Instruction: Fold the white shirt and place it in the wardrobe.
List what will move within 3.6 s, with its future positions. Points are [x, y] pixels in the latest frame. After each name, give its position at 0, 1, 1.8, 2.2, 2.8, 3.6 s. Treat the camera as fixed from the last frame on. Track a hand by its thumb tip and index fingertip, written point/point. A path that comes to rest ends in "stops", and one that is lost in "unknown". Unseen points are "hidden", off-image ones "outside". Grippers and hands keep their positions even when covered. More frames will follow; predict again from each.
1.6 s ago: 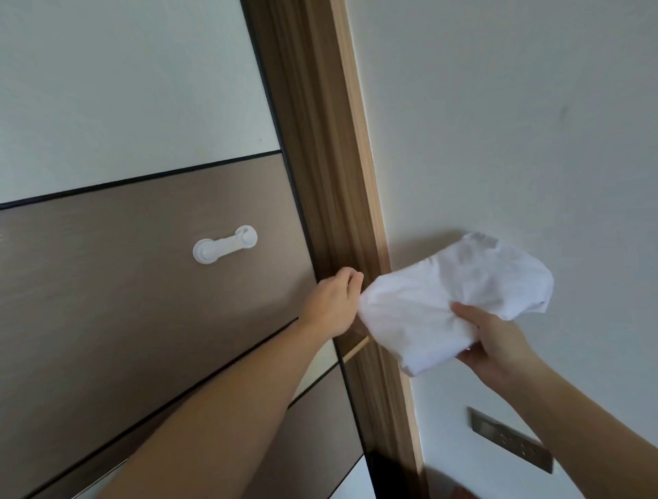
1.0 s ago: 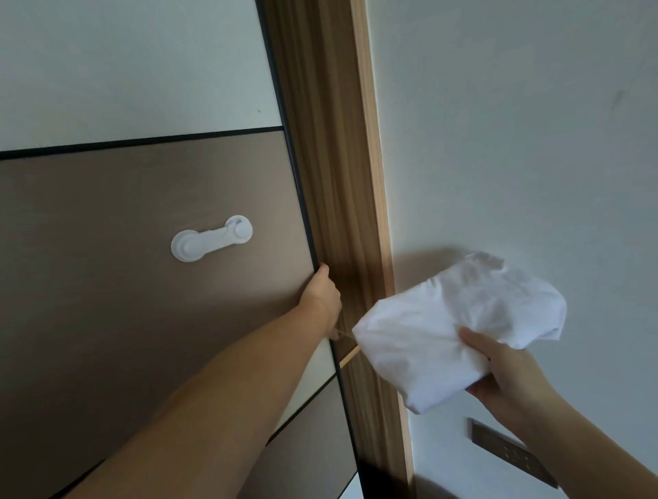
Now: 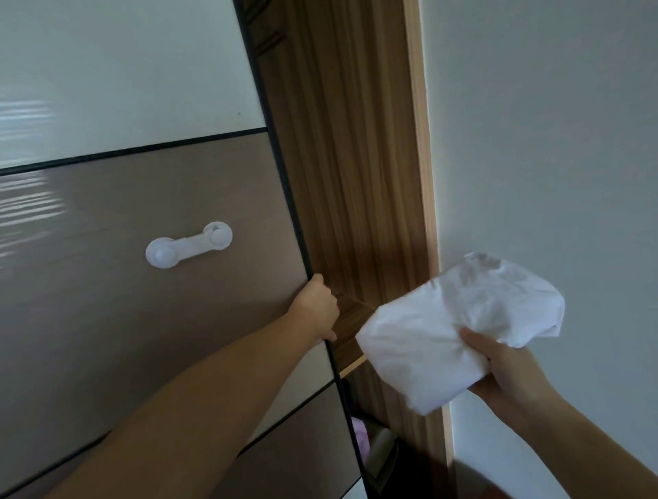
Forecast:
folded white shirt: [459, 324] [343, 365] [284, 394] [239, 410] [272, 377] [255, 329]
sliding wardrobe door with white latch: [142, 278] outside outside outside outside hidden
left hand: [340, 332]/[311, 313] [222, 362]/[215, 371] [118, 441]/[86, 448] [61, 452]/[29, 482] [215, 377]/[233, 386] [162, 330]/[192, 319]
right hand: [458, 330]/[461, 312] [322, 387]/[335, 356] [230, 439]/[254, 404] [171, 464]/[204, 418] [243, 372]/[238, 358] [276, 302]/[273, 303]

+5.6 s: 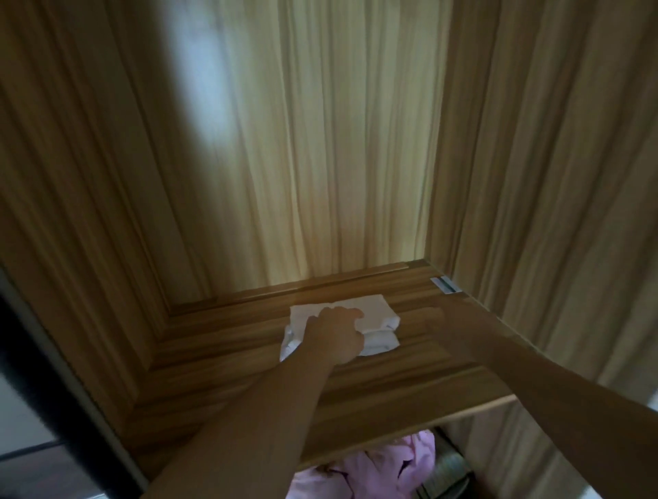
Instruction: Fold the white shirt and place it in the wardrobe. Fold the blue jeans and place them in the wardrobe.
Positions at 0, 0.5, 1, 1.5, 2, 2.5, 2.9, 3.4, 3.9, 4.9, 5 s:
left hand: [358, 327]/[361, 309] [433, 388]/[437, 346] outside unknown
right hand: [420, 309]/[429, 302] [505, 415]/[514, 389] unknown

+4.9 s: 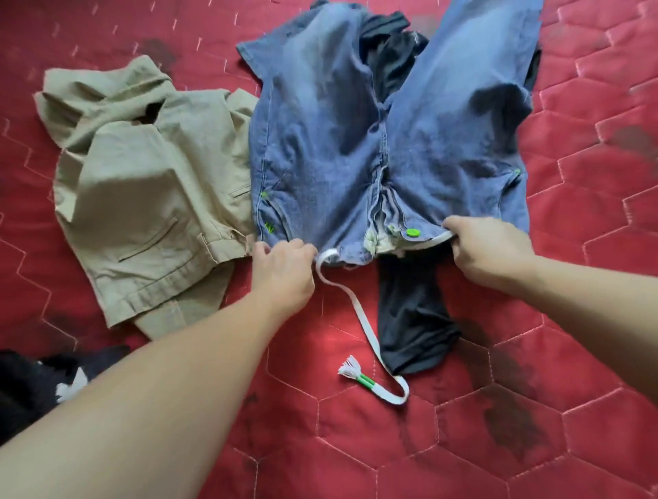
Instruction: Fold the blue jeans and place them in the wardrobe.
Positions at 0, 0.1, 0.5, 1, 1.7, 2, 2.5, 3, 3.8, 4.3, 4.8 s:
blue jeans: [389, 144] [395, 162] [488, 107] hidden hidden hidden hidden hidden hidden hidden hidden
left hand: [303, 256]/[311, 253] [309, 271]/[315, 269] [269, 193]/[281, 190] unknown
right hand: [460, 238]/[454, 239] [478, 256]/[469, 255] outside unknown

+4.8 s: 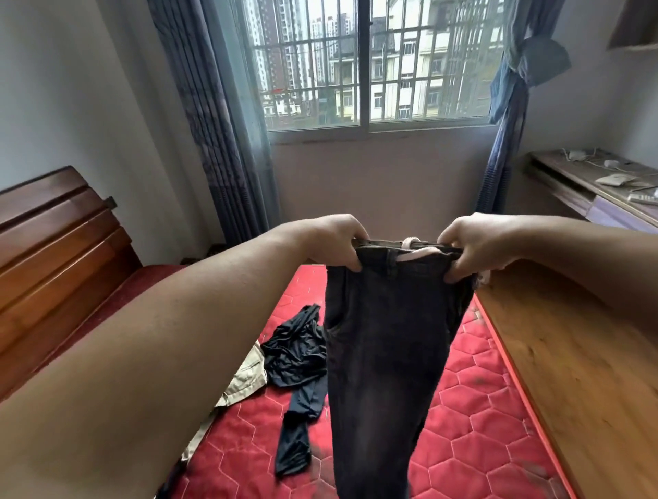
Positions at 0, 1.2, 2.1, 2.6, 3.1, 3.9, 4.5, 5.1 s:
blue jeans: [386, 360] [421, 292] outside outside outside [393, 463] [395, 451] [396, 440]
left hand: [358, 269]/[363, 263] [383, 288]/[391, 280] outside outside outside [373, 435]/[372, 440] [379, 414]/[381, 404] [371, 453]/[362, 446]
right hand: [451, 280]/[446, 267] [461, 298]/[461, 292] outside outside outside [412, 456]/[417, 462] [414, 424]/[415, 421] [418, 455]/[423, 457]

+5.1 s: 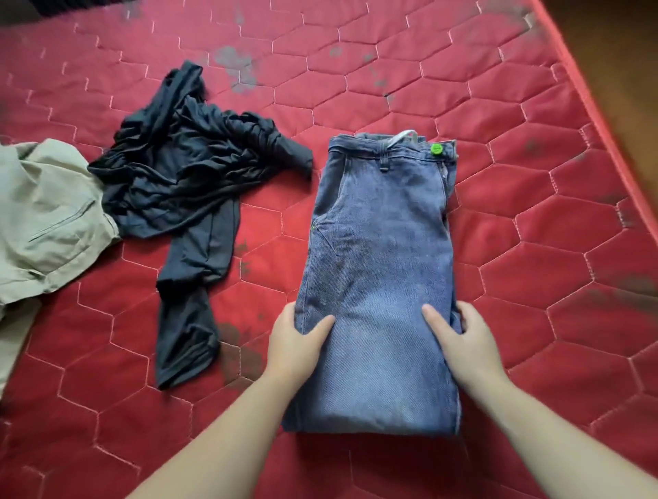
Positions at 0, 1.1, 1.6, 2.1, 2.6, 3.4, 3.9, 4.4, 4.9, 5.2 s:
blue jeans: [378, 288] [389, 383] [384, 402] [391, 400] [392, 406] [415, 498] [416, 471] [423, 399] [410, 363] [414, 347]
left hand: [332, 319]/[315, 308] outside outside outside outside/[309, 481] outside [341, 447]/[345, 445] [367, 434]/[368, 411] [355, 360]/[349, 362] [361, 333]/[347, 337]
right hand: [423, 308]/[432, 306] outside [436, 449]/[461, 489] [444, 413]/[442, 432] outside outside outside [489, 393]/[475, 389] [459, 361]/[463, 359] [476, 332]/[481, 346]

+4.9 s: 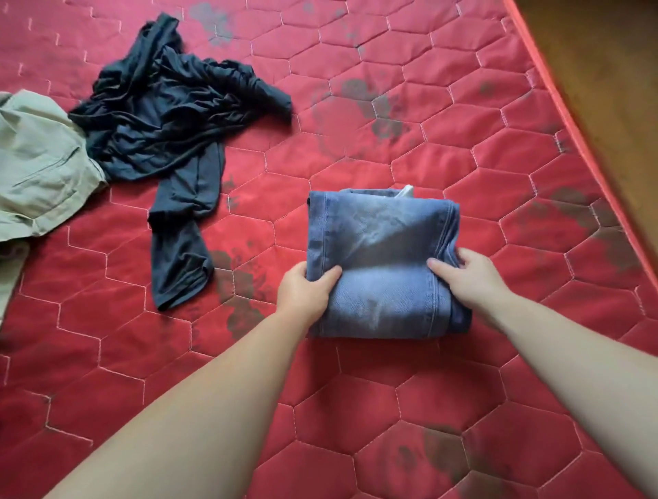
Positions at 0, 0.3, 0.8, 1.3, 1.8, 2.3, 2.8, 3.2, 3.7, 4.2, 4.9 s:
blue jeans: [385, 265] [388, 251] [387, 253] [384, 253] [385, 256] [386, 251] [393, 306] [397, 274] [387, 274] [390, 276] [397, 282]
left hand: [338, 264]/[332, 269] [342, 241]/[330, 248] [371, 254]/[385, 219] [366, 249]/[363, 206] [379, 302]/[362, 254] [347, 308]/[361, 263] [354, 317]/[345, 316] [365, 249]/[363, 245] [349, 242]/[324, 233] [381, 269]/[377, 242] [381, 271]/[366, 239]
right hand: [426, 262]/[430, 260] [439, 234]/[443, 246] [395, 252]/[395, 218] [385, 231]/[388, 195] [385, 323]/[399, 271] [433, 324]/[409, 266] [440, 320]/[443, 319] [443, 264]/[443, 271] [402, 254]/[399, 233] [395, 262]/[391, 241] [438, 265]/[462, 243]

